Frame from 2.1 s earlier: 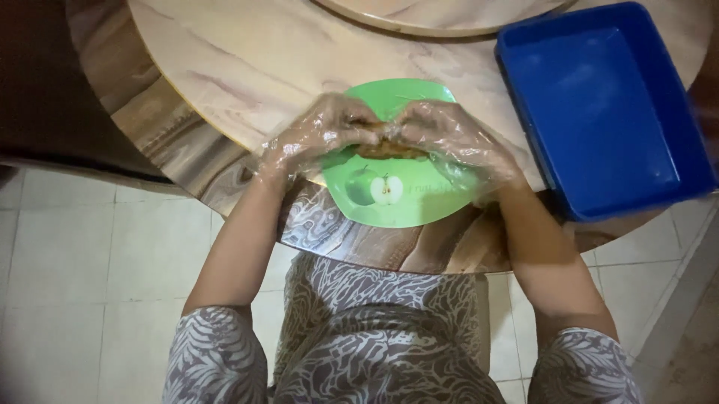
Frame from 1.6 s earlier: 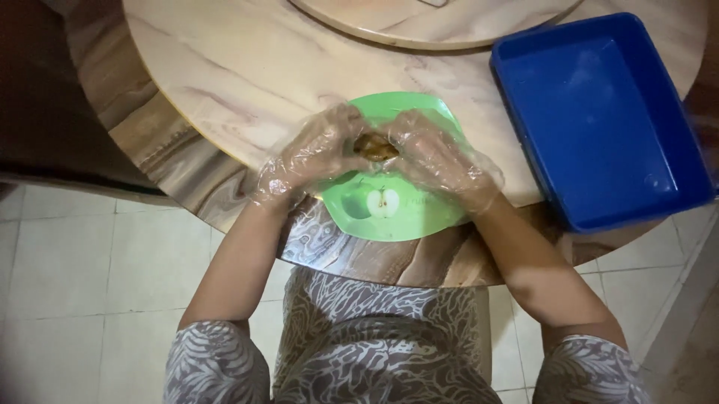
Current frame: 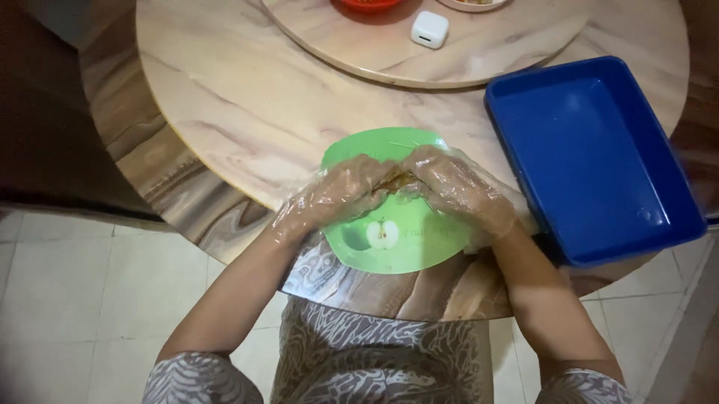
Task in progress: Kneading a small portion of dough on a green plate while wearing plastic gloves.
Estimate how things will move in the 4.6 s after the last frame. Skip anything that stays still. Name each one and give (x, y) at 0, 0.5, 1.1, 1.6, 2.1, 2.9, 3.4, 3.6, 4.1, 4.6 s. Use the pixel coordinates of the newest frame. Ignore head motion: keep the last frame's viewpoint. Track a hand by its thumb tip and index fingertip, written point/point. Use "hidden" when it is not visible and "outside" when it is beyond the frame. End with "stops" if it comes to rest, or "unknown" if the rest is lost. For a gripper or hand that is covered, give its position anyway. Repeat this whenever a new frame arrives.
small lump of brown dough: (397, 181) (393, 181) (389, 192) (387, 179) (394, 190) (394, 192) (392, 205) (396, 206) (383, 190) (383, 190)
left hand: (388, 193)/(401, 167) (390, 194)/(384, 171) (366, 187)/(371, 174) (381, 189)/(382, 178) (381, 198)/(368, 186) (402, 219)/(401, 150) (385, 213)/(398, 149) (386, 208)/(404, 154) (385, 221)/(378, 163) (379, 202)/(380, 188)
right hand: (408, 181)/(401, 174) (395, 188)/(395, 175) (391, 180)/(390, 193) (399, 186)/(399, 187) (408, 210)/(413, 193) (377, 208)/(363, 169) (388, 204)/(386, 182) (392, 201)/(388, 185) (380, 223)/(379, 172) (386, 188)/(386, 190)

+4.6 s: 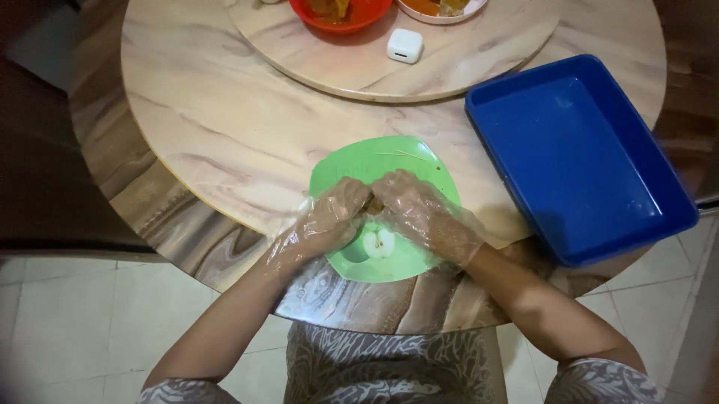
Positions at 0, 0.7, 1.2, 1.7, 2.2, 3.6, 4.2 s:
left hand: (372, 216)/(371, 203) (378, 225)/(377, 173) (392, 226)/(380, 208) (386, 199)/(383, 198) (363, 216)/(371, 178) (379, 228)/(377, 181) (377, 210)/(375, 194)
right hand: (376, 204)/(376, 206) (474, 116)/(538, 61) (378, 217)/(375, 198) (378, 189)/(373, 194) (398, 221)/(376, 180) (388, 211)/(380, 188) (367, 201)/(384, 196)

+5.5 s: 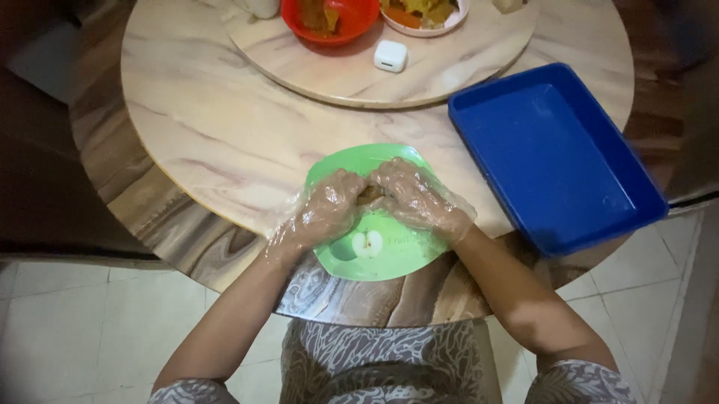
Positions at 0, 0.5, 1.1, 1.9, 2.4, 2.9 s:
small lump of brown dough: (370, 194) (365, 176) (367, 185) (360, 195) (362, 195) (387, 211)
left hand: (364, 204)/(361, 196) (366, 184)/(363, 180) (364, 195)/(356, 188) (378, 212)/(363, 196) (363, 210)/(365, 189) (425, 235)/(409, 188)
right hand: (367, 200)/(373, 193) (370, 182)/(372, 181) (370, 222)/(357, 183) (363, 203)/(350, 164) (367, 206)/(353, 143) (443, 129)/(465, 82)

